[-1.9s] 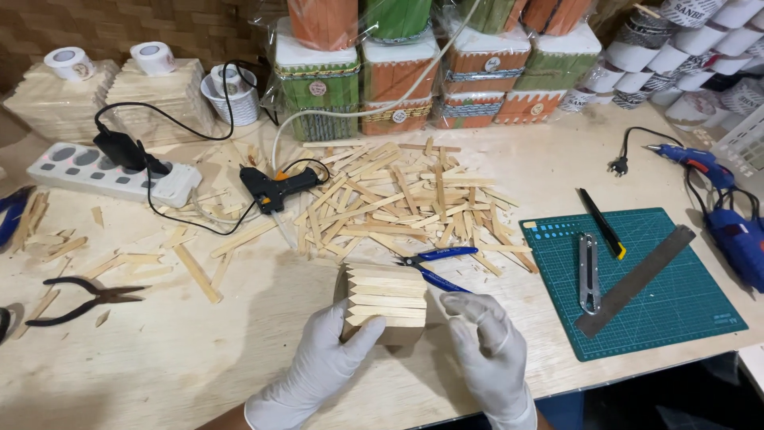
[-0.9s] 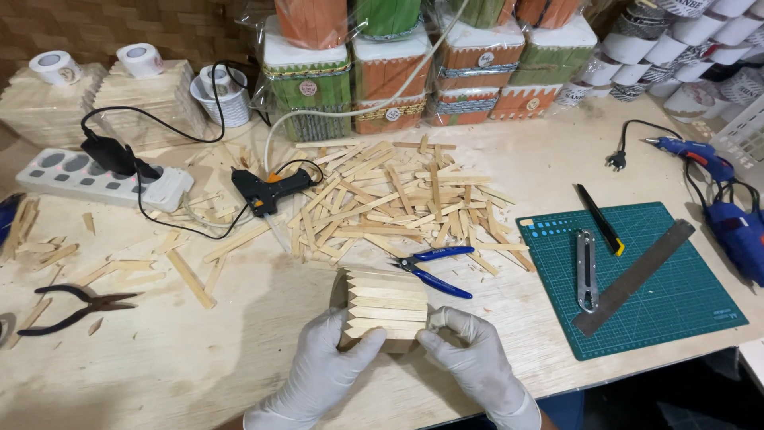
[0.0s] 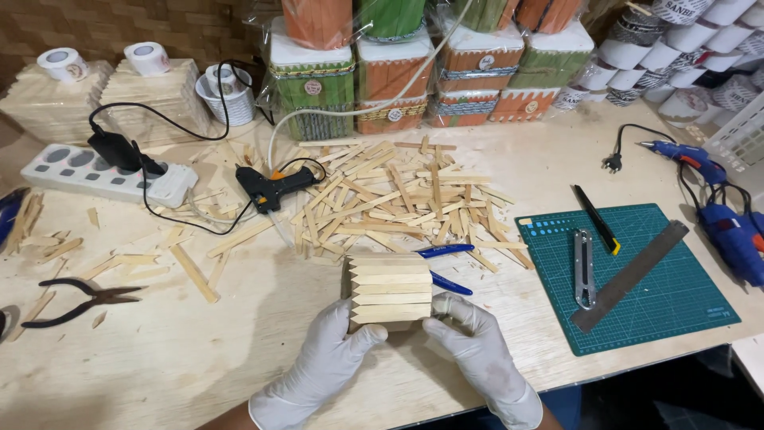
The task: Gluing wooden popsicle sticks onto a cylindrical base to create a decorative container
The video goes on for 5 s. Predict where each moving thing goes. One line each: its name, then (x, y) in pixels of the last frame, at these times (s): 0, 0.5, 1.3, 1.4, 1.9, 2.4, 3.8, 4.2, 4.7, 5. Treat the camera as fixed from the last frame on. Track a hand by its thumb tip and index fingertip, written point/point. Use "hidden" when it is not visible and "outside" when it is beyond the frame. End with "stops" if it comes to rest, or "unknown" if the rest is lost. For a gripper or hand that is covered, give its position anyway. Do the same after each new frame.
cylindrical container partly covered with popsicle sticks: (388, 294) (391, 295) (390, 306) (390, 306) (387, 304) (316, 275) (361, 283) (364, 282) (380, 274) (375, 282)
left hand: (386, 326)/(391, 300) (387, 324)/(392, 303) (392, 326)/(390, 308) (391, 325)/(387, 308) (385, 328)/(369, 318) (347, 297)/(313, 303) (346, 328)/(351, 325) (364, 332)/(361, 319) (417, 285)/(395, 286) (345, 133)/(355, 136)
right hand: (426, 326)/(427, 305) (423, 327)/(431, 330) (425, 327)/(428, 341) (426, 327)/(426, 342) (417, 334)/(416, 336) (459, 315)/(439, 324) (400, 322)/(416, 309) (402, 305)/(416, 300) (478, 192)/(486, 194) (487, 180)/(490, 165)

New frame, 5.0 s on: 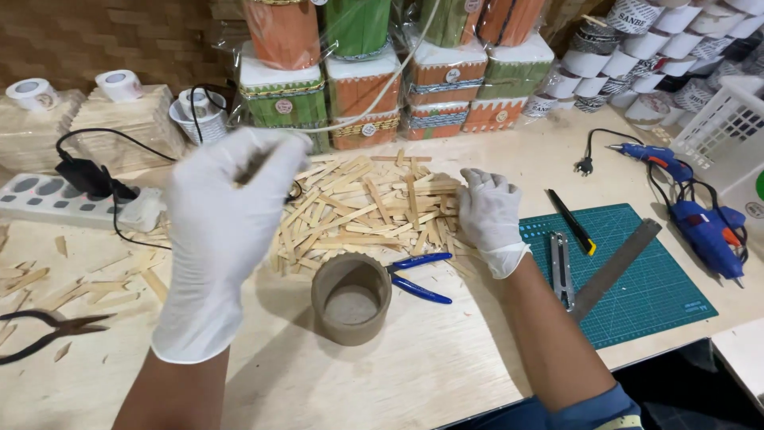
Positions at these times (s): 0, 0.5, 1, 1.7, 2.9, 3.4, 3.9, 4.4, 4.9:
wooden popsicle stick: hidden hidden (404, 204) (408, 207) (405, 191) (404, 198) (408, 204) (379, 215) (390, 233)
left hand: (297, 149)/(308, 152) (335, 210)/(337, 206) (360, 240)/(361, 225) (347, 206)/(351, 194) (331, 188)/(333, 182) (369, 224)/(365, 194) (343, 194)/(340, 181) (373, 220)/(372, 213) (386, 233)/(385, 227)
right hand: (461, 189)/(462, 175) (441, 201)/(441, 195) (423, 211)/(430, 201) (424, 216)/(424, 207) (429, 202)/(426, 194) (417, 216)/(415, 214) (418, 219)/(419, 222) (408, 225)/(413, 200) (409, 220)/(412, 221)

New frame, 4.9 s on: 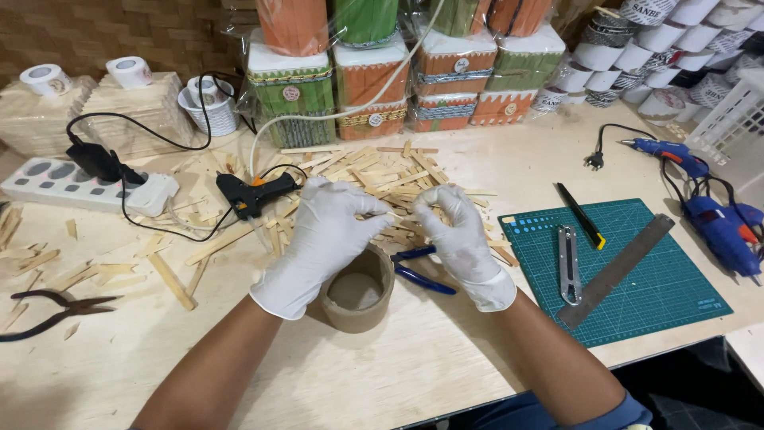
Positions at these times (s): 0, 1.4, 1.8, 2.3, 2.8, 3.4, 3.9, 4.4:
cylindrical container partly covered with popsicle sticks: (356, 289) (356, 289) (356, 289) (356, 289) (358, 289) (399, 275) (402, 312) (410, 309)
wooden popsicle stick: (394, 220) (375, 174) (398, 210) (391, 190) (505, 120) (455, 333) (410, 342) (410, 336)
left hand: (389, 220)/(389, 213) (338, 178)/(335, 176) (373, 209)/(373, 202) (361, 193)/(358, 190) (405, 287)/(362, 284) (396, 323)/(404, 309) (401, 353)/(410, 321) (401, 352)/(409, 325)
right hand: (414, 207)/(417, 209) (446, 185)/(452, 173) (429, 199)/(429, 196) (437, 196)/(422, 200) (528, 165)/(513, 177) (490, 356)/(481, 370) (454, 345)/(460, 369) (454, 343)/(457, 360)

